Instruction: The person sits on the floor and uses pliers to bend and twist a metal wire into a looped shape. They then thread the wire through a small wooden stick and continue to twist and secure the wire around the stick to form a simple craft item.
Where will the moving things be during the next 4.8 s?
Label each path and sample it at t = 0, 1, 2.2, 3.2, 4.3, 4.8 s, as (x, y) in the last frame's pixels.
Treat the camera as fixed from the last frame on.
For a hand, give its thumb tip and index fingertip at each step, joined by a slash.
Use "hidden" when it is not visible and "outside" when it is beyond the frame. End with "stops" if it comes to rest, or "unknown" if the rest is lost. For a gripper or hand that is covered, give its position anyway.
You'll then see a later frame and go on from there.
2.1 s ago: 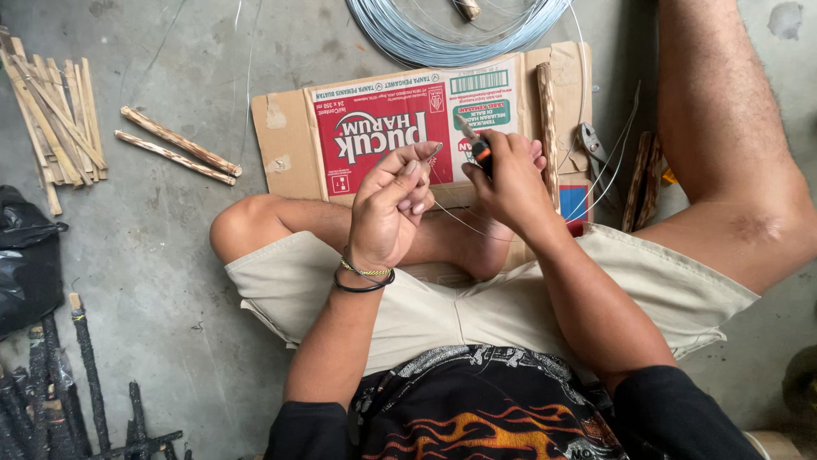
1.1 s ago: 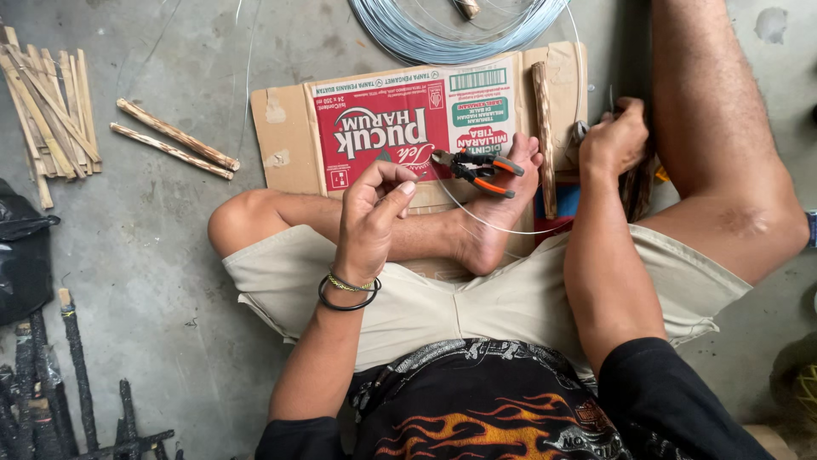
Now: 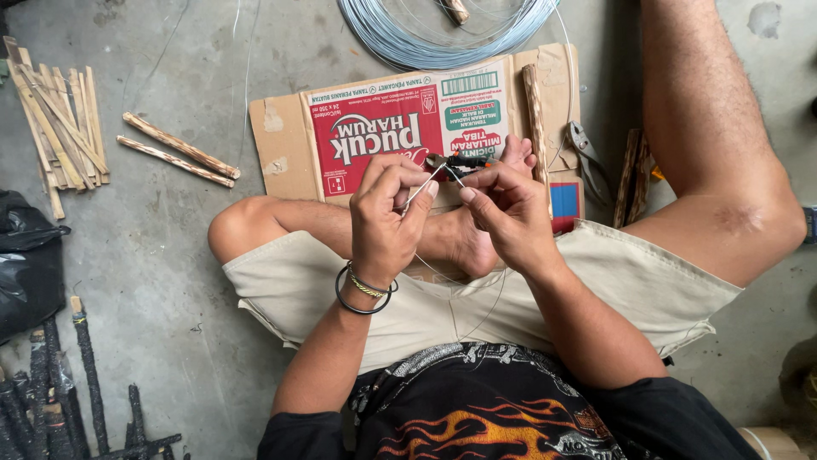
left hand: (431, 181)/(425, 181) (442, 186)/(432, 180) (443, 172)/(429, 172) (441, 163)/(445, 169) (461, 179)/(454, 171) (452, 187)/(442, 169)
right hand: (465, 195)/(465, 189) (454, 197)/(452, 187) (463, 189)/(462, 183) (468, 176)/(474, 176) (476, 177)/(476, 182) (468, 175)/(473, 171)

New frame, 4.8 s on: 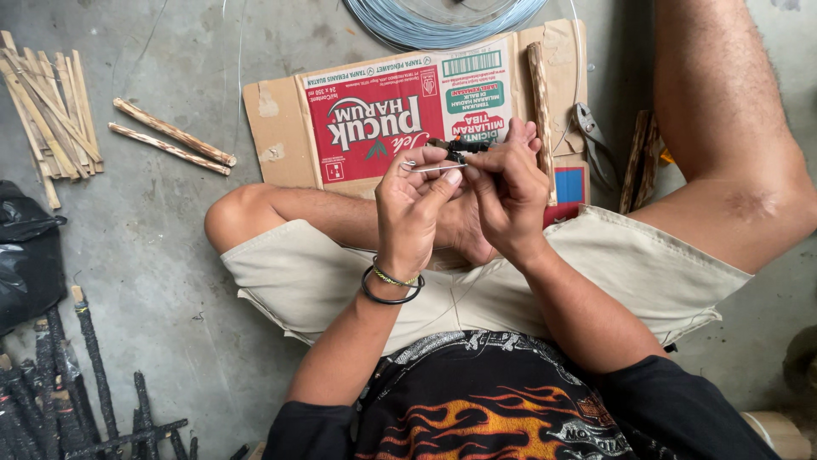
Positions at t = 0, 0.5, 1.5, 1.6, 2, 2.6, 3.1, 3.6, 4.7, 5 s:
piece of thin metal wire: (447, 167) (443, 164) (436, 161) (436, 158) (445, 141) (452, 131) (455, 137) (460, 147) (456, 156) (456, 159)
left hand: (453, 176)/(442, 157) (444, 169)/(423, 141) (459, 164)/(429, 128) (460, 162)/(424, 120) (471, 152)/(426, 108) (479, 147)/(437, 97) (467, 137)/(440, 124) (461, 125)/(429, 136) (450, 129)/(436, 129) (445, 128)/(431, 131)
right hand: (469, 164)/(474, 160) (468, 174)/(464, 169) (468, 166)/(478, 166) (468, 166)/(478, 166) (481, 160)/(484, 159) (483, 164)/(487, 140) (492, 160)/(494, 146) (480, 165)/(484, 155) (471, 177)/(480, 169) (468, 179)/(483, 171)

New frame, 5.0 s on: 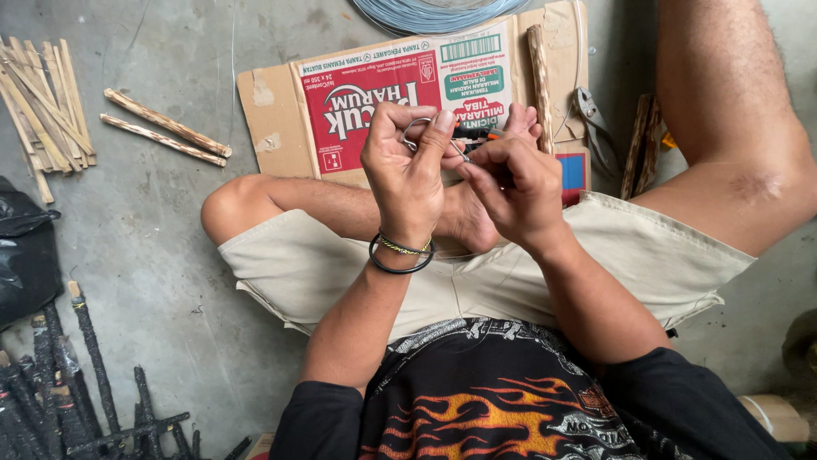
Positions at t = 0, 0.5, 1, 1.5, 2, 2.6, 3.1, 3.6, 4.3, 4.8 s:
orange and black cutting pliers: (472, 133) (472, 133) (472, 133) (472, 133) (472, 133) (472, 133) (472, 133) (462, 139) (451, 144) (477, 138)
piece of thin metal wire: (456, 147) (457, 151) (460, 158) (466, 156) (469, 157) (463, 163) (546, 171) (426, 191) (423, 147) (442, 138)
left hand: (445, 115)/(430, 118) (445, 118)/(430, 126) (446, 122)/(432, 122) (446, 137)/(428, 133) (453, 138)/(433, 132) (459, 145)/(439, 143) (420, 159)/(416, 169) (420, 193)/(425, 188) (411, 168)/(412, 172) (421, 167)/(425, 163)
right hand: (469, 167)/(483, 159) (459, 157)/(483, 162) (458, 193)/(468, 172) (488, 168)/(483, 163) (485, 168)/(484, 153) (475, 169)/(484, 156) (454, 206)/(447, 187) (455, 174)/(446, 158) (470, 158)/(480, 136) (476, 175)/(503, 118)

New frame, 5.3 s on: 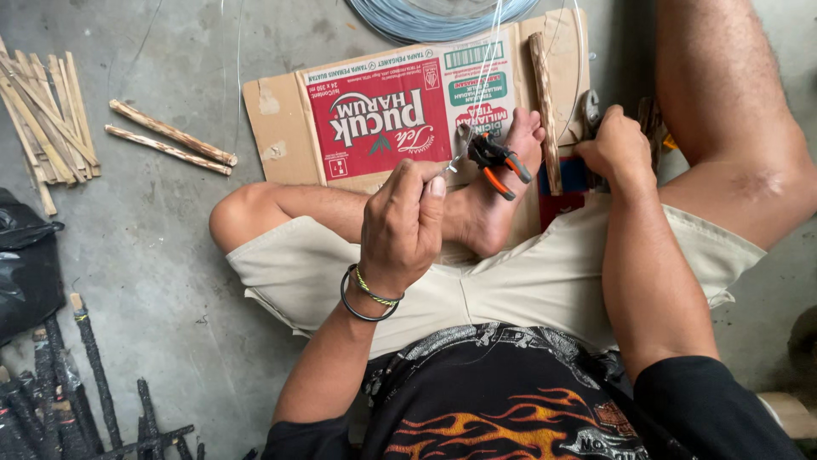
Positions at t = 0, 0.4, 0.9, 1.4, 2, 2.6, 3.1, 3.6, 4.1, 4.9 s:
grey metal pliers: (591, 121) (557, 153) (488, 200) (492, 196) (495, 209) (478, 175) (481, 183) (468, 175) (450, 160) (465, 170)
piece of thin metal wire: (460, 153) (473, 166) (473, 179) (479, 178) (487, 196) (442, 186) (449, 192) (440, 198) (415, 177) (441, 182)
left hand: (437, 179)/(437, 172) (452, 185)/(446, 188) (462, 196)/(458, 186) (468, 192)/(466, 193) (459, 210)/(474, 228) (469, 242)/(421, 192) (405, 202)/(430, 198) (411, 209)/(426, 197) (415, 219)/(398, 189) (414, 210)/(440, 197)
right hand: (581, 149)/(610, 125) (545, 176)/(547, 161) (500, 225)/(490, 182) (504, 215)/(502, 180) (485, 210)/(495, 192) (483, 192)/(491, 156) (484, 198)/(484, 162) (464, 190)/(465, 171) (462, 179)/(467, 156) (466, 185)/(469, 160)

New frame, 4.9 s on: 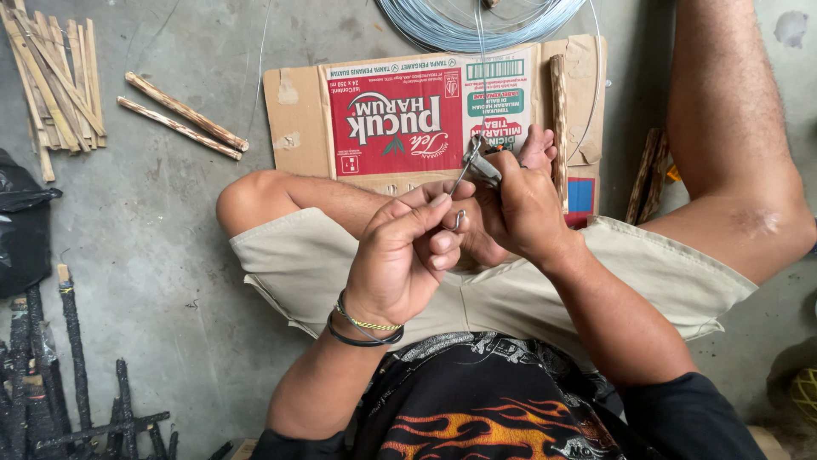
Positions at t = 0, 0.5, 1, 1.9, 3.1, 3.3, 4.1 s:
grey metal pliers: (485, 169) (498, 169) (494, 184) (493, 185) (487, 200) (494, 208) (501, 202)
piece of thin metal wire: (461, 179) (470, 176) (472, 190) (466, 200) (473, 206) (483, 213) (481, 206)
left hand: (437, 200)/(462, 191) (441, 207)/(473, 201) (443, 216)/(472, 210) (422, 198)/(460, 209) (459, 233)/(477, 214) (461, 242)/(486, 231) (458, 237)/(472, 217)
right hand: (481, 186)/(487, 161) (487, 185)/(494, 160) (491, 204)/(490, 170) (490, 193)/(493, 174) (489, 211)/(487, 186) (488, 217)/(496, 197) (492, 220)/(495, 187)

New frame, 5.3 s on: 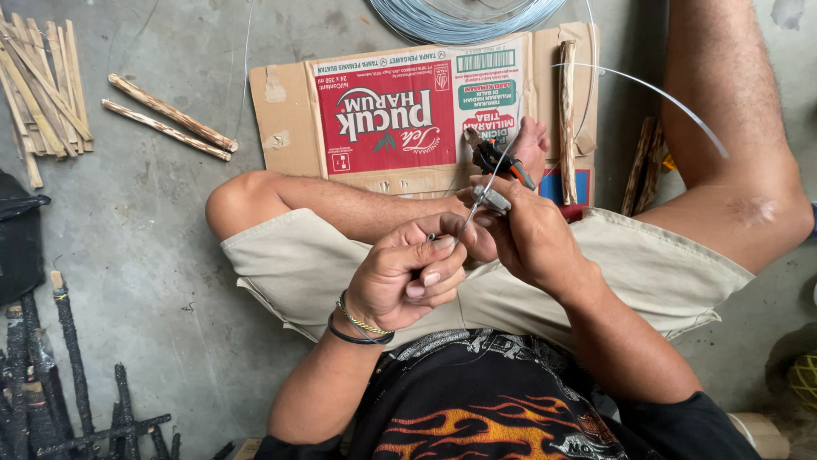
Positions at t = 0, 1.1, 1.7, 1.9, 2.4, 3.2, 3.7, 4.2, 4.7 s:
grey metal pliers: (494, 201) (500, 198) (505, 215) (503, 214) (490, 209) (465, 200) (457, 210) (468, 217) (466, 212)
piece of thin metal wire: (475, 207) (486, 200) (494, 211) (492, 211) (477, 207) (433, 179) (443, 198) (456, 204) (454, 203)
left hand: (446, 239)/(466, 241) (468, 219)/(484, 216) (475, 230)/(489, 229) (475, 228)/(489, 229) (468, 219)/(478, 224) (415, 205)/(429, 209) (425, 215)/(435, 227) (442, 218)/(453, 232) (443, 216)/(453, 227)
right hand: (478, 217)/(483, 180) (476, 212)/(494, 214) (482, 231)/(504, 231) (481, 228)/(492, 222) (473, 226)/(479, 220) (452, 220)/(453, 196) (447, 232)/(450, 208) (453, 225)/(457, 217) (453, 232)/(460, 216)

